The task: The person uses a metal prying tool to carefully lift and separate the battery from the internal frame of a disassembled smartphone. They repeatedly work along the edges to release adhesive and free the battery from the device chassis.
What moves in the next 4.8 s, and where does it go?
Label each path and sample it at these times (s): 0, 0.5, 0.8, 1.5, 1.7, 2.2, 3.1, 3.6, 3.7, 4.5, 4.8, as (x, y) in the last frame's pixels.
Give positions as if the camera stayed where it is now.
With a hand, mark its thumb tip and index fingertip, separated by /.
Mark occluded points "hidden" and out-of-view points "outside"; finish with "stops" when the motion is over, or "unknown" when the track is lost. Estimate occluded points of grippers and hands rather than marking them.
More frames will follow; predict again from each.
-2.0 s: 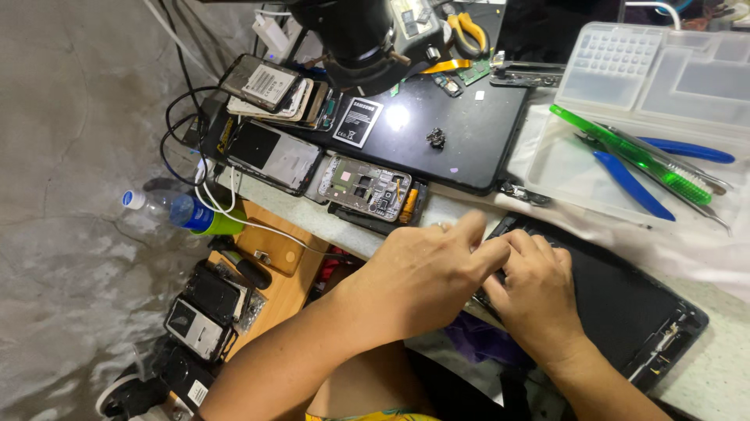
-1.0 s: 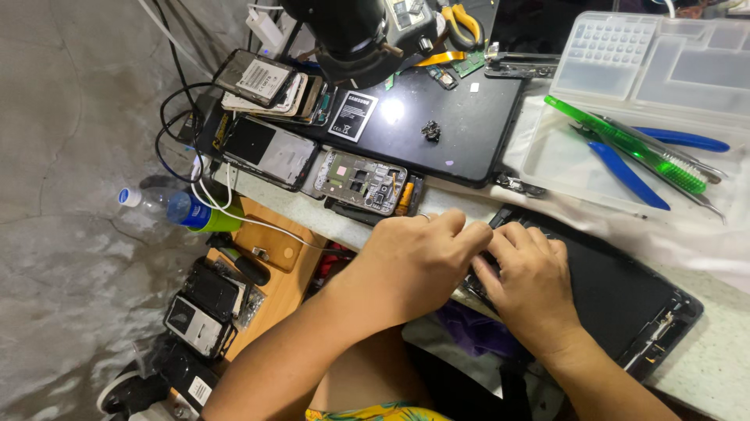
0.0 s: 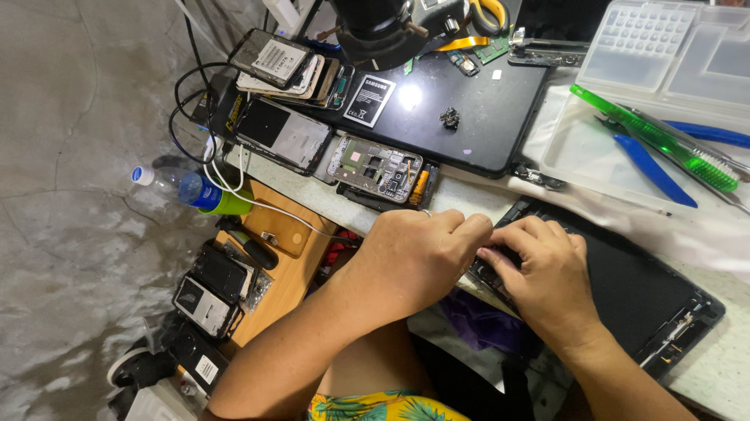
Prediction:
thin metal prying tool: hidden (440, 271) (433, 270) (450, 254) (449, 266) (453, 251) (445, 258) (445, 259) (445, 259) (447, 260) (451, 260)
left hand: (471, 242)/(468, 238) (419, 288)/(427, 266) (416, 283)/(418, 264) (433, 264)/(442, 252) (431, 280)/(440, 265) (437, 273)/(449, 265) (427, 271)/(433, 257) (426, 275)/(438, 268) (425, 276)/(437, 267) (429, 278)/(440, 268) (432, 280)/(446, 266)
right hand: (483, 254)/(488, 244) (478, 151)/(484, 148) (479, 110)/(486, 107) (475, 313)/(484, 306) (476, 320)/(482, 305) (471, 303)/(475, 294) (513, 263)/(524, 243) (495, 273)/(502, 240) stops

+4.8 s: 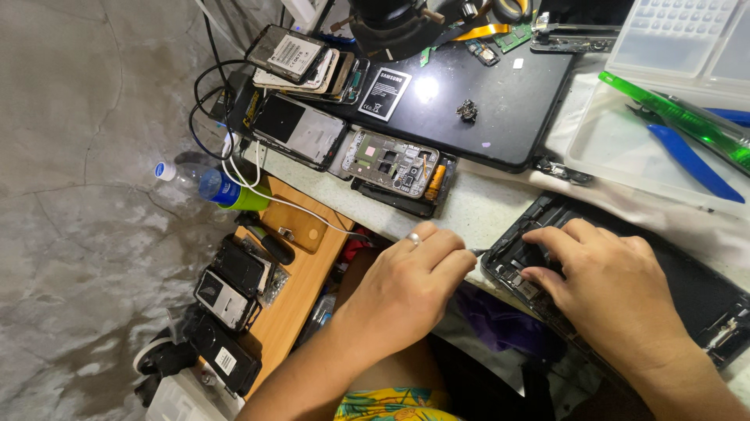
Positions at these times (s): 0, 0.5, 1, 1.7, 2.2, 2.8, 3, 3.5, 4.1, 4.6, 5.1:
left hand: (454, 272)/(470, 259) (506, 264)/(498, 257) (504, 262)/(512, 245) (484, 256)/(504, 245) (478, 255)/(488, 245) (478, 258)/(486, 249) (480, 259)/(485, 251) (507, 259)/(501, 247) (522, 260)/(512, 248) (505, 239)/(503, 229) (511, 236)/(514, 216)
right hand: (519, 274)/(529, 236) (520, 273)/(533, 237) (524, 275)/(540, 242) (524, 275)/(540, 243) (524, 275)/(532, 240) (522, 275)/(527, 238) (520, 274)/(525, 237) (528, 273)/(537, 243) (526, 268)/(540, 244) (528, 275)/(549, 253) (514, 259)/(536, 247)

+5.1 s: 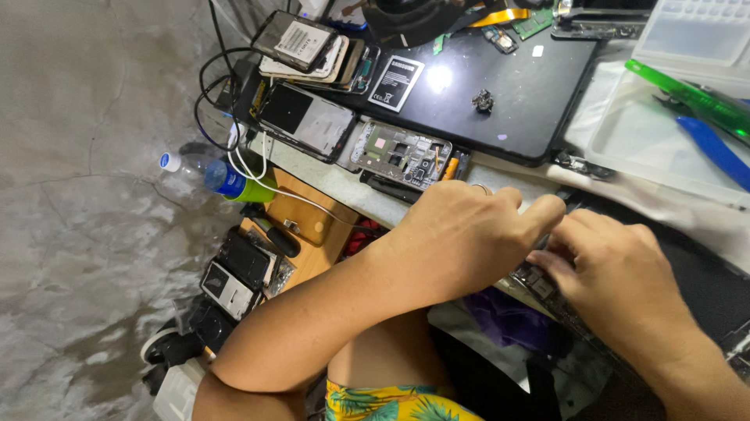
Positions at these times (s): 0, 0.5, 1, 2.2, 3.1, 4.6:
left hand: (526, 234)/(530, 214) (513, 244)/(533, 227) (513, 247)/(533, 231) (510, 235)/(504, 227) (504, 232)/(506, 224) (514, 234)/(501, 229)
right hand: (528, 258)/(550, 245) (517, 253)/(528, 246) (515, 250)/(527, 241) (519, 253)/(523, 233) stops

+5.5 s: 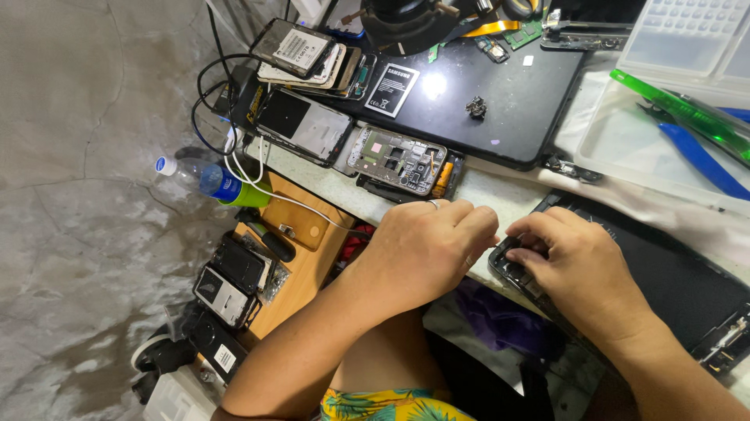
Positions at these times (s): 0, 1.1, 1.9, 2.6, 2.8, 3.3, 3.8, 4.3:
thin metal prying tool: hidden (458, 257) (456, 233) (482, 246) (485, 247) hidden hidden hidden
left hand: (491, 240)/(479, 235) (453, 248)/(443, 246) (437, 248)/(440, 226) (456, 261)/(473, 248) (457, 261)/(475, 248) (466, 259)/(471, 254) (521, 263)/(512, 249) (504, 299)/(494, 280)
right hand: (512, 255)/(515, 231) (515, 182)/(520, 177) (577, 221)/(589, 221) (526, 272)/(531, 243) (527, 273)/(532, 243) (525, 274)/(532, 246) (538, 271)/(546, 242) (533, 273)/(534, 243)

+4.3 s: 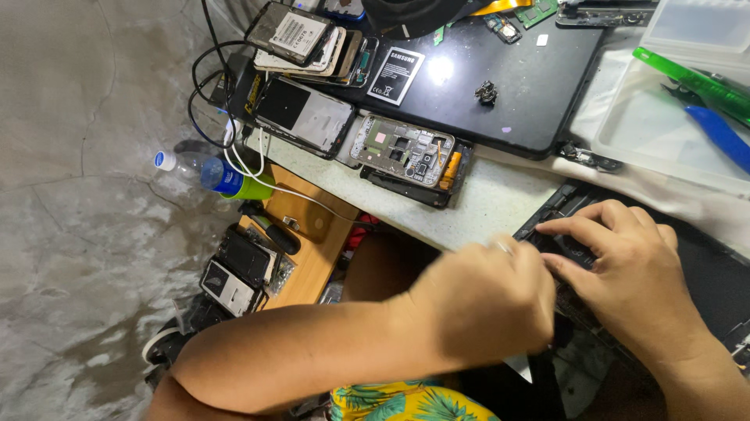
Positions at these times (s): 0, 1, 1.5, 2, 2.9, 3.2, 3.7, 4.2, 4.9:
thin metal prying tool: hidden (479, 246) (483, 273) (486, 273) (484, 264) (491, 260) (492, 256) (494, 256) hidden
left hand: (517, 295)/(506, 274) (471, 269)/(466, 257) (480, 298)/(470, 282) (486, 293)/(474, 278) (483, 276)/(476, 267) (488, 270)/(466, 285) (492, 267)/(469, 280) (493, 267)/(471, 281) (523, 257)/(514, 253)
right hand: (546, 265)/(547, 234) (535, 267)/(539, 236) (553, 284)/(552, 252) (550, 284)/(551, 252) (551, 284)/(552, 251) (549, 284)/(552, 251) (548, 284)/(548, 249) (551, 285)/(550, 251) (553, 284)/(557, 250)

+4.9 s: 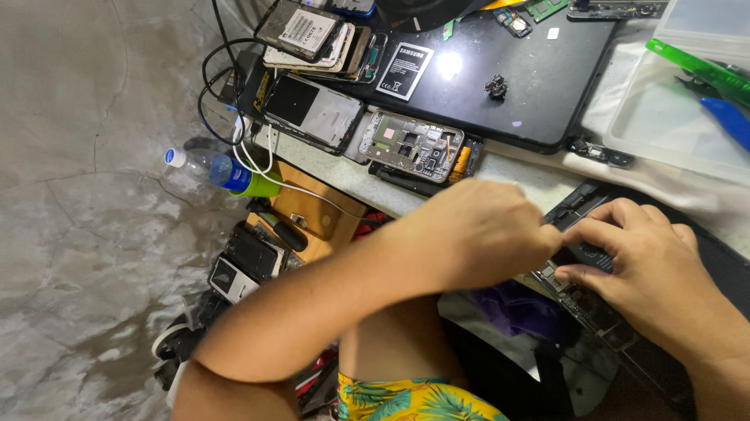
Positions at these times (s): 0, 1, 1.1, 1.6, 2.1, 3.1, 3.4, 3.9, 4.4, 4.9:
thin metal prying tool: hidden hidden hidden hidden hidden hidden hidden (528, 224) (495, 250) (492, 254)
left hand: (530, 250)/(521, 246) (559, 253)/(551, 235) (565, 258)/(555, 233) (564, 243)/(560, 236) (572, 239)/(560, 216) (581, 229)/(567, 199) (567, 243)/(585, 204) (539, 191)/(542, 182) (493, 261)/(470, 257) (474, 277)/(482, 254)
right hand: (562, 280)/(565, 245) (564, 278)/(571, 233) (563, 278)/(570, 234) (567, 276)/(574, 239) (563, 278)/(573, 232) (556, 275)/(573, 237) (558, 274)/(568, 234) (556, 277)/(558, 244) (556, 278)/(558, 244) (555, 280)/(549, 230)

